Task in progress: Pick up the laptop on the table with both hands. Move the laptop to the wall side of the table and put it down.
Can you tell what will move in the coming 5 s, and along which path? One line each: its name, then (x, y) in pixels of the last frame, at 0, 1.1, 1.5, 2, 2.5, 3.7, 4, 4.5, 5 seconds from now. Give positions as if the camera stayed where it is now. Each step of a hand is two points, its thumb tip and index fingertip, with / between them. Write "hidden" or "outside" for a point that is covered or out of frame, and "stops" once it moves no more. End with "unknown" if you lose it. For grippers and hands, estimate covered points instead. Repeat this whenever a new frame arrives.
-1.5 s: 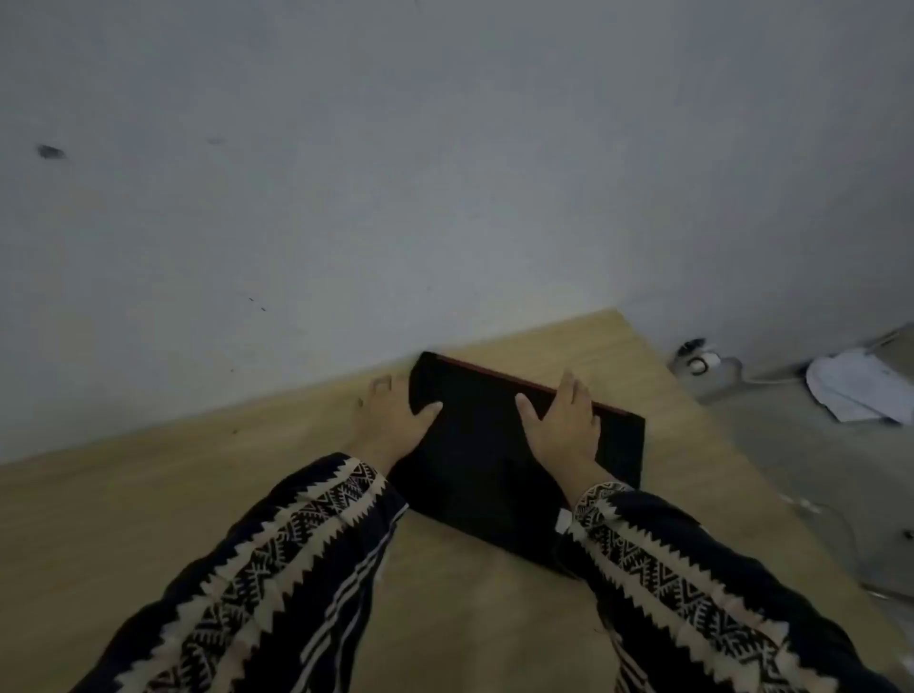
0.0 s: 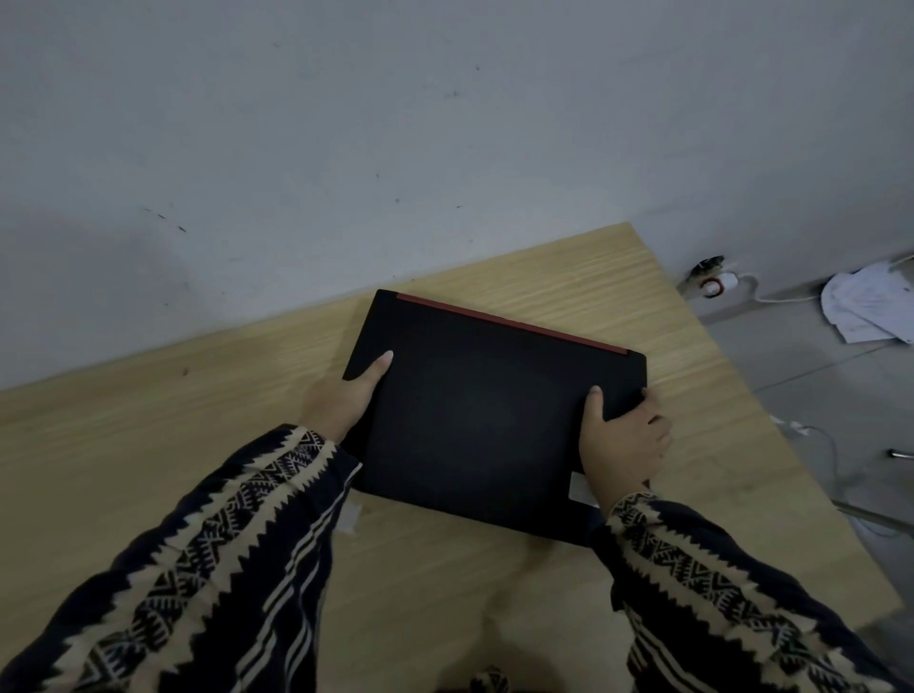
black laptop with red trim: (493, 412) (373, 398) (357, 408) (361, 443) (472, 378) (560, 315) stops
left hand: (396, 349)/(376, 390) (176, 373)/(203, 408) (161, 413)/(172, 426) (205, 455)/(220, 485) (328, 396)/(345, 426) (449, 333)/(462, 366) (465, 329)/(464, 362) (465, 331)/(468, 362) (463, 336)/(467, 366)
right hand: (596, 391)/(646, 396) (524, 390)/(528, 381) (529, 390)/(527, 413) (541, 375)/(545, 421) (624, 317)/(630, 365) (666, 270)/(675, 310) (667, 262)/(677, 304) (662, 278)/(677, 306) (661, 284)/(676, 308)

